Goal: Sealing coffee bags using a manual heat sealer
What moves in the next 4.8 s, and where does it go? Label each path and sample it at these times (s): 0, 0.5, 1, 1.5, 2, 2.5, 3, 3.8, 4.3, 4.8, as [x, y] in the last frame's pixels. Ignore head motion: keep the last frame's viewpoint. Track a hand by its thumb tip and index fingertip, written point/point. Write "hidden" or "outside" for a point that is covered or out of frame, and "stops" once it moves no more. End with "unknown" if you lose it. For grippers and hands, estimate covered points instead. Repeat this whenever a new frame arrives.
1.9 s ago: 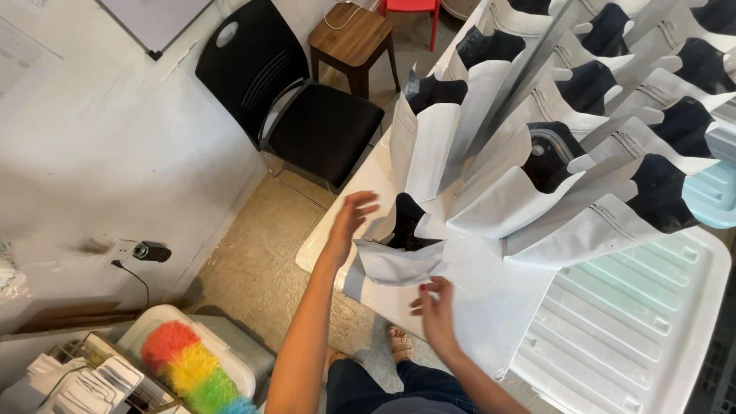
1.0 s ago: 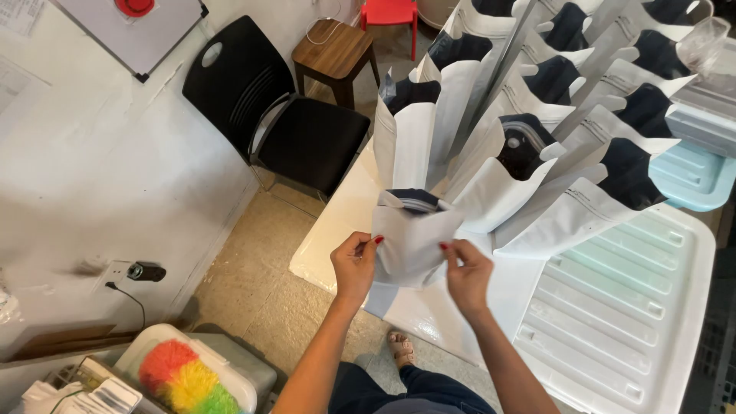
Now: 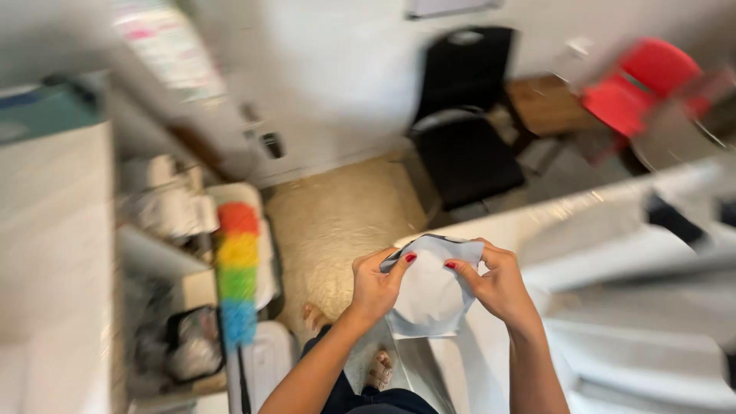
white coffee bag: [430, 285] [16, 191] outside outside outside outside outside [19, 173] [46, 185] [47, 183]
teal heat sealer with hinged lever: [48, 113] [48, 113] [48, 113] [48, 113] [48, 113] [48, 113] [48, 113] [48, 113] [48, 113] outside
left hand: [410, 258]/[411, 268] outside outside outside outside outside outside outside outside/[0, 135] outside
right hand: [444, 262]/[453, 269] [17, 151]/outside outside outside outside outside outside outside/[16, 139] [13, 32]/[32, 44] outside

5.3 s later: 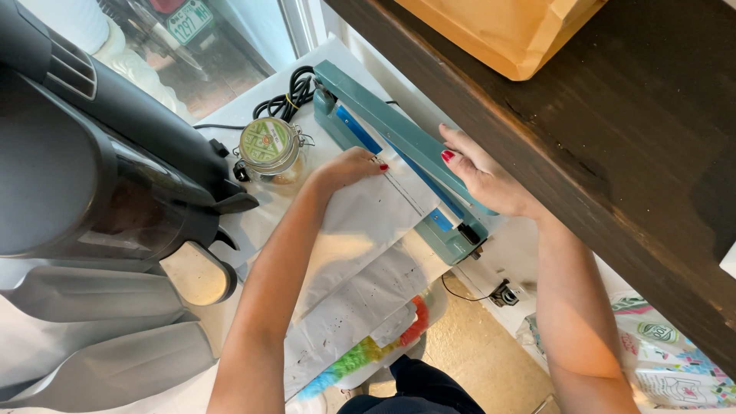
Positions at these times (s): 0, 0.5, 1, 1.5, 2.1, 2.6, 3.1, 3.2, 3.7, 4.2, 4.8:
white coffee bag: [362, 228] [362, 229] [361, 230] [358, 235] [365, 228] [323, 271] [310, 329] [362, 327] [353, 293] [358, 253] [364, 239]
left hand: [389, 170]/[387, 170] [389, 171]/[388, 172] [390, 170]/[384, 172] [400, 179]/[392, 173] [386, 183]/[385, 177] [304, 212]/[296, 204] [330, 409]/[297, 331] [314, 339]/[262, 280] [352, 237]/[337, 243] [384, 181]/[377, 187] [390, 171]/[384, 179]
right hand: [446, 159]/[434, 140] [443, 172]/[435, 150] [429, 201]/[441, 164] [421, 213]/[444, 166] [437, 159]/[454, 135] [379, 276]/[387, 252] [338, 341]/[337, 321] [372, 325]/[374, 326] [407, 250]/[380, 256] [408, 210]/[400, 212] [420, 243]/[418, 254]

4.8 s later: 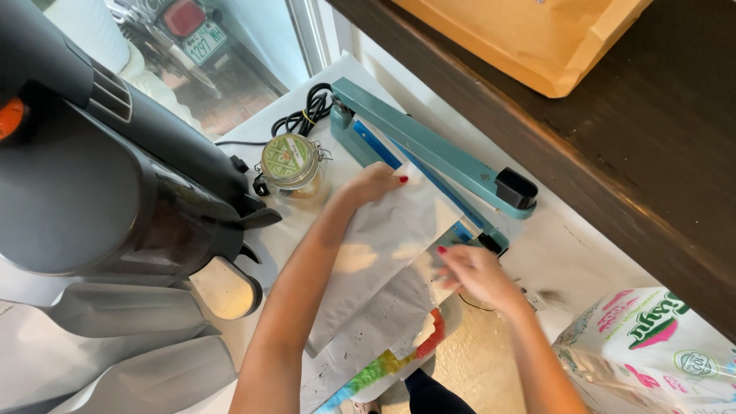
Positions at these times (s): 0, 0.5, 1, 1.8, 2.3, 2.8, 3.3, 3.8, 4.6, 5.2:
white coffee bag: [379, 247] [380, 243] [377, 243] [377, 247] [366, 246] [372, 250] [361, 341] outside outside outside
teal heat sealer with hinged lever: [425, 163] [425, 163] [425, 163] [415, 166] [412, 170] [416, 158] [424, 159] [420, 145] stops
left hand: [404, 180]/[398, 188] [404, 180]/[399, 187] [401, 181]/[396, 188] [403, 180]/[397, 183] [406, 184]/[403, 186] [402, 182]/[397, 187] [395, 225]/[380, 234] [344, 336]/[330, 350] [267, 379]/[274, 365] [278, 362]/[283, 363]
right hand: [438, 250]/[436, 261] [361, 295]/[375, 287] [418, 308]/[419, 307] [441, 199]/[457, 163] [426, 214]/[456, 171] [438, 197]/[461, 168] [472, 196]/[486, 160] [409, 352]/[399, 330] [321, 383]/[338, 382] [328, 354]/[327, 362]

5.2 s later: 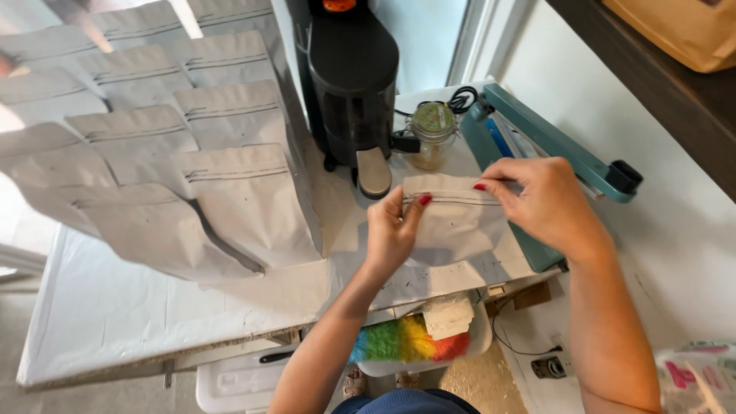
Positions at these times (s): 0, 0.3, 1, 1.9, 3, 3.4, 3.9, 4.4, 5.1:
white coffee bag: [451, 219] [409, 255] outside outside outside outside hidden hidden hidden
left hand: [423, 199]/[423, 202] [419, 237]/[423, 244] [111, 358]/[124, 362] [76, 277]/outside [70, 193]/[10, 183] [176, 360]/[173, 339] outside outside outside
right hand: [481, 183]/[478, 188] [417, 229]/[424, 230] [175, 331]/[200, 319] outside outside [73, 366]/[77, 348] outside outside outside

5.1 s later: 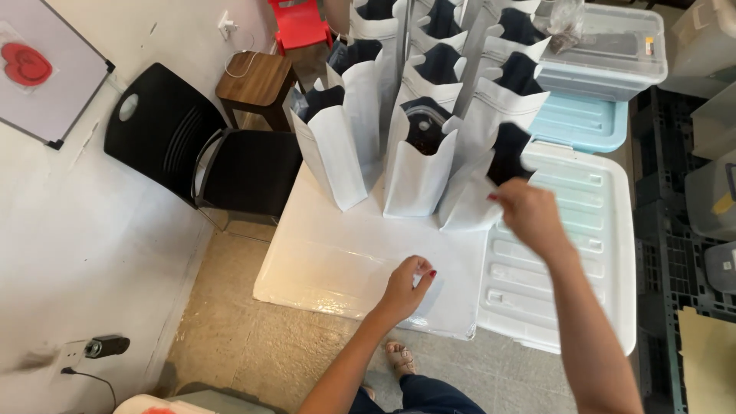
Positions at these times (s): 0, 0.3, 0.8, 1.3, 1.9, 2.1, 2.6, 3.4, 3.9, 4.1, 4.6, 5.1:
white coffee bag: [483, 184] [460, 230] [441, 255] [439, 269] [431, 256] [435, 256] [434, 263] [407, 264] [379, 288] [302, 340] outside outside
left hand: [436, 273]/[428, 267] [435, 269]/[423, 245] [424, 281]/[417, 290] [387, 243]/[397, 233] [414, 284]/[411, 269] [429, 275]/[425, 275] [410, 268]/[393, 262] [433, 316]/[410, 273] [360, 303]/[362, 289] [273, 338]/[276, 332] outside outside
right hand: [496, 195]/[496, 197] [451, 256]/[454, 265] [469, 268]/[468, 268] [478, 304]/[484, 290] [473, 266]/[471, 256] [454, 259]/[454, 250] [457, 258]/[468, 231] [417, 288]/[423, 248] [372, 288]/[362, 265] [299, 307]/[298, 314] outside outside

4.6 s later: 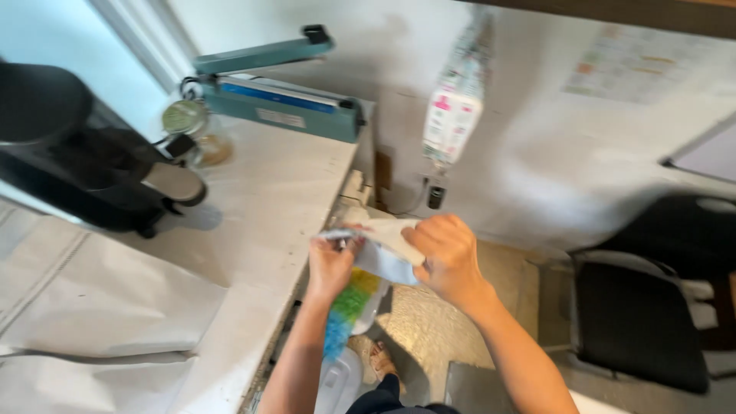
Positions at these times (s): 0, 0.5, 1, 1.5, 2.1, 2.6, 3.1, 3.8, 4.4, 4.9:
white coffee bag: [377, 247] [269, 153] [281, 153] [278, 147] [277, 151] [281, 151] [280, 155] [283, 152] [285, 164] [288, 162]
teal heat sealer with hinged lever: [276, 90] [276, 90] [276, 90] [276, 90] [276, 90] [276, 90] [276, 90] [285, 101] [290, 116] [292, 118]
left hand: [367, 234]/[367, 229] [265, 104]/[255, 98] [288, 117]/[279, 121] [280, 104]/[282, 116] [283, 106]/[285, 118] [284, 108]/[284, 118] [282, 108]/[283, 119] [281, 105]/[284, 117] [281, 114]/[283, 126] [282, 114]/[285, 122]
right hand: [410, 252]/[407, 241] [287, 106]/[289, 122] [290, 103]/[296, 119] [294, 100]/[301, 118] [300, 121]/[302, 137] [314, 123]/[313, 140] [352, 40]/[349, 35] [294, 52]/[284, 50] [302, 93]/[300, 71] [302, 96]/[297, 72]

